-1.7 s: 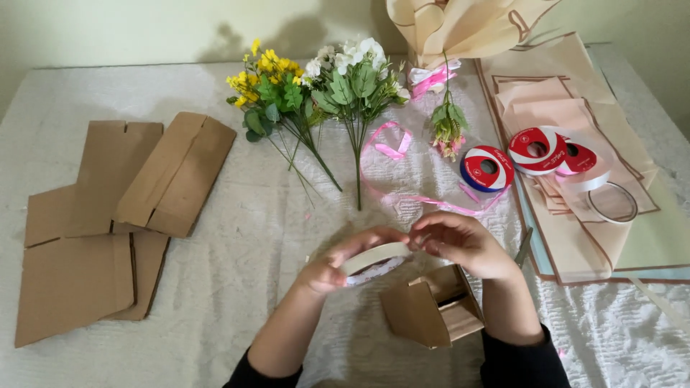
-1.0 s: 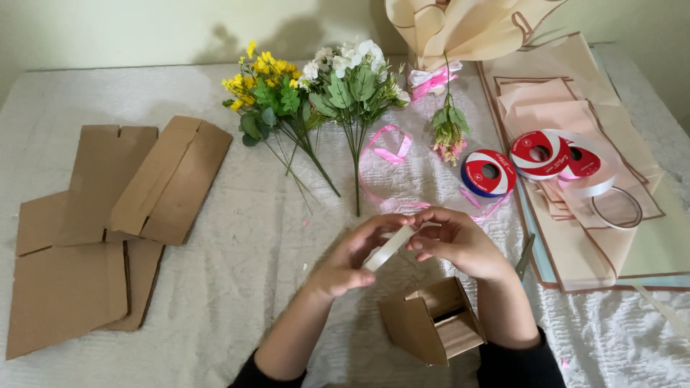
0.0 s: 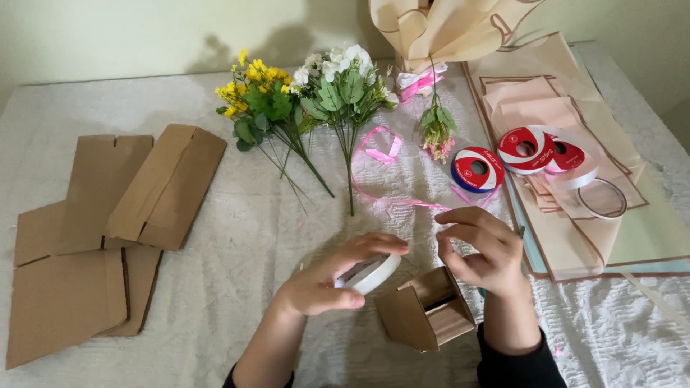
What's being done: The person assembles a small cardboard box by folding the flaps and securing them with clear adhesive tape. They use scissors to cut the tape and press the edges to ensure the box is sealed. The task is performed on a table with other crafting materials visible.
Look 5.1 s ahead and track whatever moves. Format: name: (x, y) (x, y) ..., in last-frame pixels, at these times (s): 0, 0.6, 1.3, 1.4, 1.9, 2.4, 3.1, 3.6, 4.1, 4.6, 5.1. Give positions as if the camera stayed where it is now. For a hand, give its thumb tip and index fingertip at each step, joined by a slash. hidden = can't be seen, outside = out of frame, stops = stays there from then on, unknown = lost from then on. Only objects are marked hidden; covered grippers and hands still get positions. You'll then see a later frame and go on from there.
small cardboard box: (425, 309) (425, 309) (435, 318) (431, 315) (405, 339) (391, 334) (394, 320) (397, 328) (394, 328) (396, 337) (389, 336)
roll of clear adhesive tape: (370, 274) (413, 251) (500, 288) (509, 317) outside outside (436, 370) outside outside outside outside
left hand: (366, 300)/(404, 254) (367, 232)/(383, 225) outside/(429, 294) (441, 367)/(418, 291) outside/(388, 334) outside/(377, 326) (401, 362)/(375, 302) (405, 368)/(383, 316) (407, 370)/(401, 362) outside/(403, 368) outside/(405, 375)
right hand: (441, 236)/(443, 237) (443, 224)/(446, 228) (543, 276)/(548, 283) (557, 298)/(558, 299) outside (439, 373)/(404, 341) (462, 365)/(412, 332) (455, 385)/(409, 342) outside/(408, 353) outside (415, 343)/(403, 331)

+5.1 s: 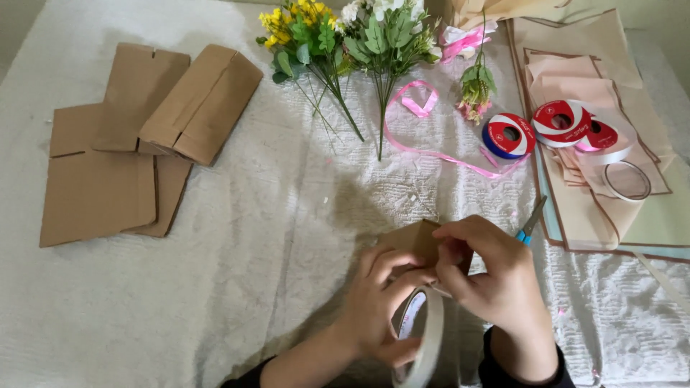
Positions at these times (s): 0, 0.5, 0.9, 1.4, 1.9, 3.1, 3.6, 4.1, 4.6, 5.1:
small cardboard box: (418, 250) (422, 243) (430, 239) (428, 233) (425, 234) (442, 238) (443, 244) (445, 242) (437, 244) (433, 248)
roll of clear adhesive tape: (418, 336) (424, 317) (419, 305) (413, 289) (442, 290) (455, 273) (455, 279) (452, 281) (441, 280) (447, 295)
left hand: (425, 344)/(434, 278) (422, 286)/(433, 265) (409, 293)/(431, 256) (420, 299)/(430, 246) (412, 275)/(432, 251) (442, 271)/(445, 240) (444, 278)/(445, 244) (440, 274)/(447, 253) (436, 297)/(418, 283) (463, 332)/(430, 285)
right hand: (448, 250)/(440, 236) (456, 228)/(464, 235) (465, 197)/(485, 208) (456, 181)/(475, 191) (465, 179)/(480, 186) (482, 189)/(500, 202) (468, 195)/(485, 207) (478, 202)/(488, 212) (464, 203)/(486, 207) (469, 203)/(489, 212)

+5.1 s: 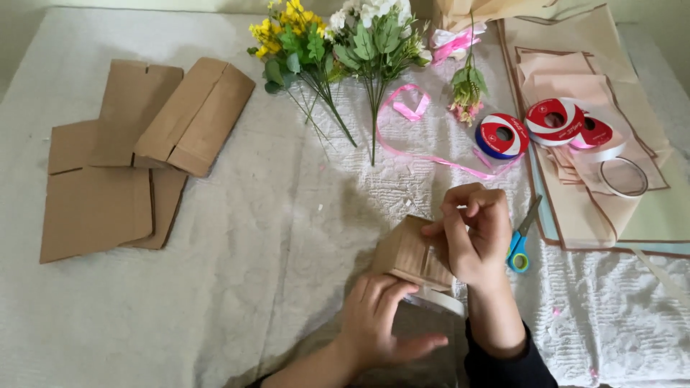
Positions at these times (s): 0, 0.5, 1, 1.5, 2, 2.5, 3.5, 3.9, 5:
small cardboard box: (416, 253) (416, 257) (416, 256) (416, 244) (413, 242) (413, 238) (412, 242) (415, 240) (423, 243)
roll of clear adhesive tape: (431, 301) (434, 313) (381, 349) (385, 321) (389, 315) (385, 316) (376, 317) (377, 305) hidden
left hand: (448, 338)/(414, 291) (443, 328)/(416, 296) (403, 300)/(400, 307) (408, 281)/(399, 292) (409, 279)/(404, 289) (413, 282)/(402, 287) (400, 272)/(387, 281) (401, 274)/(387, 285) (414, 272)/(396, 280)
right hand: (451, 207)/(471, 216) (452, 214)/(472, 222) (453, 214)/(480, 225) (452, 201)/(482, 208) (456, 196)/(478, 209) (461, 196)/(475, 218) (449, 223)/(478, 230) (462, 212)/(481, 226) (459, 199)/(482, 204)

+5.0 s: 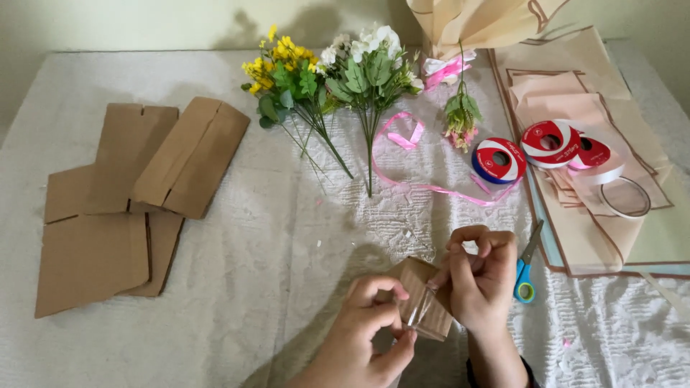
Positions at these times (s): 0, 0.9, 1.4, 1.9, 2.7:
roll of clear adhesive tape: hidden (402, 367) (399, 372) (398, 375) outside
right hand: (458, 247)/(482, 255) (441, 239)/(467, 247) (441, 243)/(471, 249) (425, 267)/(443, 260) (450, 341)/(425, 265)

